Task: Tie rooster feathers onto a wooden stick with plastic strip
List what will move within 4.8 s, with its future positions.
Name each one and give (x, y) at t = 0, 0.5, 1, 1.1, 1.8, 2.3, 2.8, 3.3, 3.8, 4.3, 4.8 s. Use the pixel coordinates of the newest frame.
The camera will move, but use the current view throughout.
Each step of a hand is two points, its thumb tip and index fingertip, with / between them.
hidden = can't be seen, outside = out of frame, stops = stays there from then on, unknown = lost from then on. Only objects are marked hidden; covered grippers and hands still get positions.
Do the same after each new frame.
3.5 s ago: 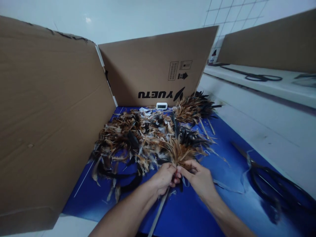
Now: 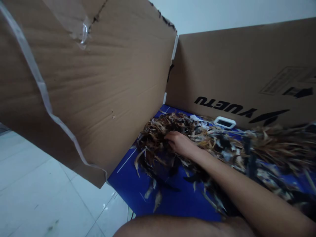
feather bundle on wooden stick: hidden hidden (272, 229) (276, 236) (275, 233) (279, 219) (279, 214) (283, 214) (281, 223) outside outside
small brown feather: hidden (157, 132) (187, 140) (188, 143) outside outside (267, 236) (266, 226) hidden hidden hidden
right hand: (171, 141)/(165, 140) (163, 137)/(162, 136) (189, 141)/(192, 142) (195, 147)/(194, 146) (297, 234)/(284, 233) outside (280, 232)/(273, 236) (278, 228)/(274, 230) outside unknown

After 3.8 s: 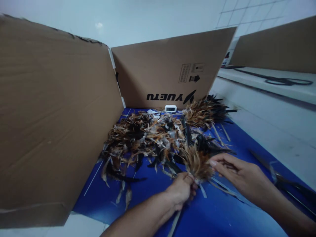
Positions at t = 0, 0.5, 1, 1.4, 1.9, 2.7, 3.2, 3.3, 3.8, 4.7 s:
feather bundle on wooden stick: (197, 166) (202, 174) (206, 177) (207, 176) (210, 178) (208, 177) (209, 177) (209, 177) (208, 175) (207, 178)
small brown feather: hidden hidden hidden hidden hidden hidden hidden hidden (179, 135) (201, 158)
left hand: (196, 174)/(195, 181) (198, 181)/(200, 189) (203, 186)/(203, 196) (204, 188)/(204, 196) (206, 191)/(208, 200) (207, 190)/(207, 201) (208, 191)/(209, 201) (207, 190)/(208, 201) (204, 189)/(204, 197) (202, 186)/(202, 193)

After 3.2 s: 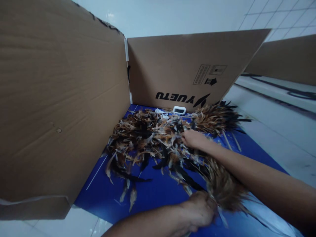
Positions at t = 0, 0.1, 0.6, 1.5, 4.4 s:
translucent plastic strip: (313, 232) (313, 232) (313, 232) (313, 232) outside
small brown feather: hidden hidden (194, 139) (223, 167) hidden
left hand: (221, 202)/(220, 213) (220, 201)/(219, 212) (216, 199)/(216, 208) (215, 196)/(214, 204) (223, 193)/(215, 201)
right hand: (183, 141)/(183, 141) (183, 144)/(183, 143) (193, 141)/(195, 140) (230, 172)/(225, 168) (237, 205)/(234, 207)

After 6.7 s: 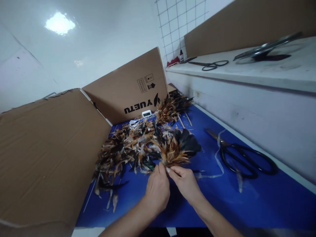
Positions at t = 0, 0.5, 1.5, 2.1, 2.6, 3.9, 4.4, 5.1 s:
feather bundle on wooden stick: (172, 153) (172, 152) (163, 145) (161, 145) (160, 147) (160, 149) (163, 149) (122, 154)
translucent plastic strip: (215, 176) (216, 176) (210, 173) (209, 175) (210, 179) (196, 181) (200, 180) (155, 184)
left hand: (163, 173)/(163, 163) (164, 169)/(167, 161) (158, 161)/(158, 154) (163, 159)/(164, 160) (161, 161)/(163, 164) (156, 161)/(162, 165) (158, 163)/(164, 164) (120, 166)/(125, 171)
right hand: (167, 168)/(169, 178) (169, 167)/(169, 176) (161, 158)/(162, 166) (162, 159)/(162, 165) (159, 162)/(163, 169) (158, 164)/(162, 167) (163, 165)/(166, 168) (157, 150)/(155, 149)

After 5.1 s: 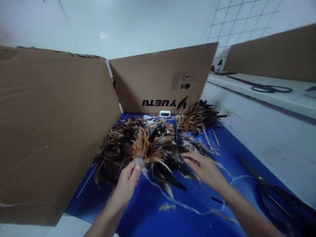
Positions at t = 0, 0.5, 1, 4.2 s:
feather bundle on wooden stick: (144, 151) (120, 156) (112, 160) (81, 182)
translucent plastic strip: (190, 208) (168, 193) (160, 193) (118, 201)
pile of loose rooster feathers: (148, 137) (152, 144) (153, 144) (132, 144)
left hand: (141, 165)/(143, 172) (118, 171)/(120, 177) (109, 177)/(113, 180) (76, 199)/(83, 199)
right hand: (185, 160)/(179, 157) (163, 136)/(160, 137) (151, 153)/(146, 137) (144, 151)/(133, 146)

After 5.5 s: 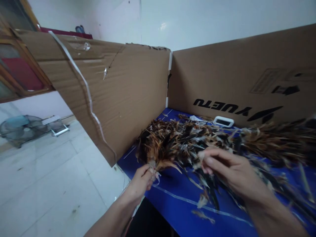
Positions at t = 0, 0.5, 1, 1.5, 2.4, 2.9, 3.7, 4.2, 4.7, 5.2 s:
feather bundle on wooden stick: (156, 153) (170, 160) (174, 162) (174, 163) (160, 157) (151, 153) (148, 154) (154, 156) (165, 157) (166, 157)
translucent plastic strip: (190, 201) (185, 210) (187, 208) (187, 208) (191, 208) (186, 203) (180, 202) (183, 207) (185, 209) (185, 209)
small brown feather: (201, 157) (169, 178) (171, 177) (171, 178) hidden hidden hidden hidden hidden hidden
small brown feather: hidden hidden hidden hidden hidden hidden hidden (180, 168) (161, 177) (160, 176)
left hand: (155, 168)/(155, 174) (171, 177)/(170, 184) (173, 179)/(175, 185) (174, 185)/(178, 184) (160, 174)/(160, 181) (148, 168)/(149, 173) (146, 170)/(146, 175) (156, 172)/(155, 178) (168, 185)/(168, 189) (167, 187)/(167, 190)
right hand: (202, 159)/(198, 158) (175, 188)/(172, 193) (174, 182)/(176, 186) (177, 182)/(176, 186) (202, 157)/(199, 155) (196, 156)/(194, 157) (180, 149)/(181, 152) (185, 167)/(179, 167) (165, 179)/(167, 187) (165, 182)/(165, 188)

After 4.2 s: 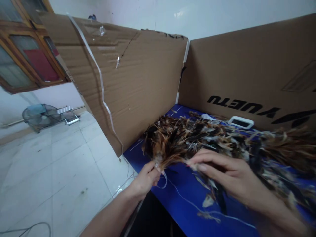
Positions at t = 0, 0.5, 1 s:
feather bundle on wooden stick: (162, 150) (174, 152) (174, 152)
small brown feather: (191, 165) (168, 171) (167, 170)
left hand: (164, 166)/(162, 172) (175, 180)/(174, 183) (174, 181)/(173, 185)
right hand: (197, 164)/(190, 163) (173, 174)/(174, 182) (173, 176)/(172, 182)

